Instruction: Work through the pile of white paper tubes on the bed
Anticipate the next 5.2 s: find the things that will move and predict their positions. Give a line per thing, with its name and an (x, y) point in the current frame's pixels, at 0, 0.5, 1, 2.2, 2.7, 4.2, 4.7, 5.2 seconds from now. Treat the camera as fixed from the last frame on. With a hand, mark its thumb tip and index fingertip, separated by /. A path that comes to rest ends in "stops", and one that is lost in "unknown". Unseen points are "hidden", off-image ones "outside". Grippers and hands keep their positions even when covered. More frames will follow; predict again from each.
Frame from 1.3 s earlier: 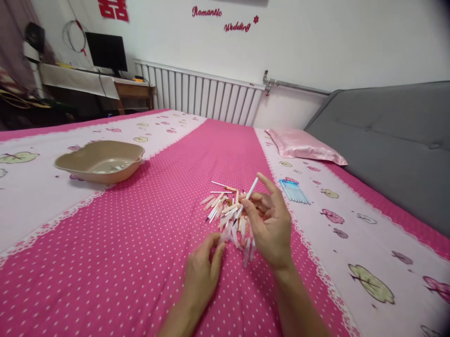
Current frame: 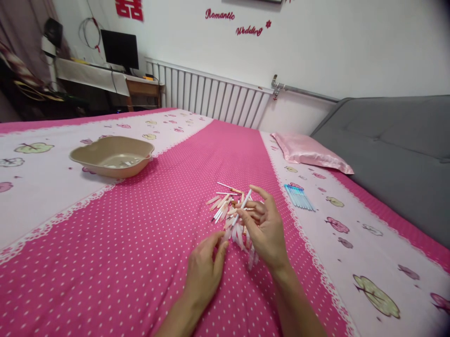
white paper tube: (243, 203) (226, 216) (219, 216) (218, 215) (218, 215) (222, 218) stops
translucent pink pen barrel: (228, 233) (222, 230) (217, 228) (216, 228) (216, 228) (219, 230) stops
patterned pink pen sleeve: (268, 208) (268, 208) (265, 206) (267, 206) (265, 207) (249, 216) (246, 215) (254, 209)
left hand: (227, 242)/(228, 238) (223, 239)/(225, 231) (220, 235)/(221, 235) (218, 234)/(221, 233) (219, 234)/(221, 233) (221, 238)/(220, 237) stops
right hand: (241, 210)/(250, 187) (239, 216)/(232, 195) (271, 214)/(264, 206) (274, 218)/(271, 213) (273, 214)/(270, 215) (246, 209)/(240, 204) (244, 213)/(243, 209) (251, 210)/(253, 206)

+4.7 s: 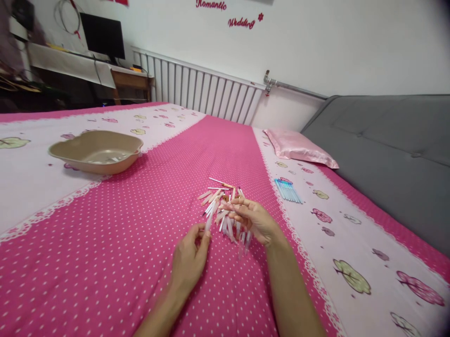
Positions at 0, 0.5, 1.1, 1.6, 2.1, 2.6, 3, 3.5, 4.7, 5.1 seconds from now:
white paper tube: (212, 213) (213, 213) (219, 218) (222, 220) (223, 221) (221, 220) hidden hidden hidden hidden
translucent pink pen barrel: (208, 225) (209, 224) (213, 227) (216, 229) (217, 230) (217, 229) (217, 231) (216, 237) stops
patterned pink pen sleeve: (235, 209) (242, 203) (246, 197) (244, 196) (237, 201) (231, 201) (228, 200) stops
left hand: (210, 232)/(210, 231) (211, 232)/(211, 229) (214, 234)/(215, 231) (215, 235)/(217, 228) (216, 236)/(220, 229) (216, 236)/(219, 227) (217, 236)/(224, 236) (215, 236)/(227, 240) (219, 237)/(225, 243) (220, 238)/(227, 243)
right hand: (232, 207)/(232, 203) (239, 204)/(242, 200) (246, 196)/(244, 191) (246, 192)/(241, 191) (237, 198)/(232, 195) (223, 211)/(221, 200) (222, 214)/(218, 202) stops

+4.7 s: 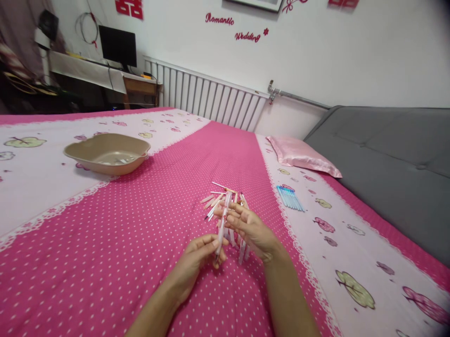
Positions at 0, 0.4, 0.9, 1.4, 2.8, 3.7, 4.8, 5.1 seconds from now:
left hand: (222, 240)/(228, 246) (222, 241)/(229, 247) (224, 244)/(229, 247) (222, 242)/(230, 247) (224, 245)/(228, 248) (224, 245)/(229, 248) (227, 246)/(226, 252) (229, 250)/(220, 253)
right hand: (227, 217)/(221, 204) (225, 220)/(220, 207) (221, 220)/(220, 208) (226, 219)/(220, 204) (224, 221)/(222, 205) (224, 222)/(221, 206) (222, 225)/(218, 207) (221, 228)/(217, 212)

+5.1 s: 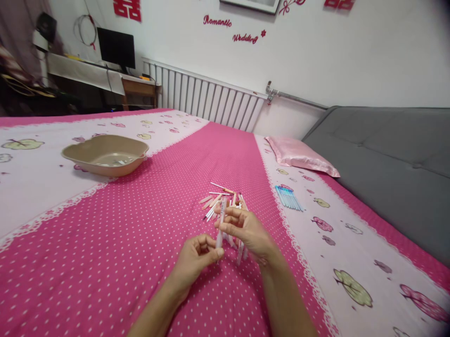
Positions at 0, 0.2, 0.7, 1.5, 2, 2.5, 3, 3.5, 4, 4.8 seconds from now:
translucent pink pen barrel: (219, 243) (218, 243) (216, 251) (208, 240) (201, 230) (199, 227) (262, 226) (299, 225) hidden hidden
patterned pink pen sleeve: (223, 209) (223, 209) (220, 211) (198, 206) (178, 209) (181, 208) (283, 201) (294, 210) (292, 220) (291, 219)
left hand: (227, 250)/(218, 253) (229, 254)/(217, 251) (220, 239)/(226, 258) (208, 229)/(215, 232) (201, 224)/(203, 225) (206, 227)/(203, 230) (211, 226)/(206, 226) stops
right hand: (218, 228)/(215, 212) (218, 228)/(215, 213) (216, 230)/(210, 216) (209, 233)/(210, 215) (203, 237)/(202, 235) (203, 236)/(205, 236) (287, 211)/(285, 211) (300, 225)/(304, 225) (302, 231)/(300, 230) (300, 229)/(300, 228)

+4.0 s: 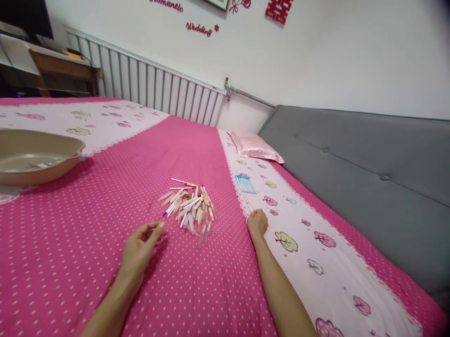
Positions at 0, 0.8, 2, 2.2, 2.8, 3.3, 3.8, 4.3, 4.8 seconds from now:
patterned pink pen sleeve: (247, 205) (246, 204) (245, 204) (245, 204) (244, 205) (244, 205) (234, 186) hidden hidden
right hand: (254, 213)/(254, 212) (253, 211)/(253, 211) (251, 211)/(252, 213) (251, 211)/(251, 213) (251, 212)/(252, 213) (251, 210)/(256, 211) (236, 192)/(240, 189) (197, 203)/(189, 198) (192, 206)/(184, 203)

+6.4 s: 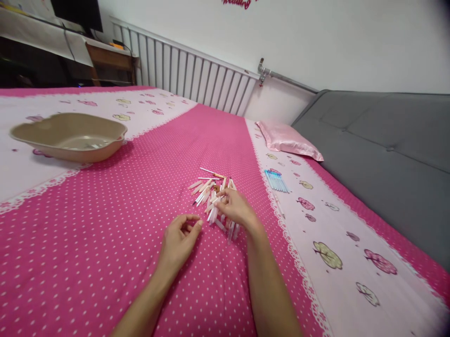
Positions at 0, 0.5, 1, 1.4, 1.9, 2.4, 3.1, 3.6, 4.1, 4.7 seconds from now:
translucent pink pen barrel: (217, 201) (190, 212) (183, 211) (184, 211) (180, 210) (177, 207) (188, 211) (203, 218) stops
white paper tube: hidden hidden (197, 203) (199, 203) (187, 206) (183, 204) (207, 188) (222, 181) (216, 183) (207, 191)
left hand: (203, 221)/(200, 221) (197, 218)/(197, 211) (192, 215)/(192, 211) (192, 215)/(192, 211) (189, 213)/(190, 207) (187, 209)/(188, 201) (194, 216)/(195, 206) (205, 225)/(207, 218) stops
right hand: (216, 204)/(216, 198) (201, 200)/(193, 196) (197, 205)/(193, 206) (201, 198)/(195, 198) (190, 201)/(192, 199) (185, 224)/(188, 213) (208, 196)/(206, 190) (220, 182)/(219, 180) (213, 187)/(214, 181) (205, 197)/(210, 165)

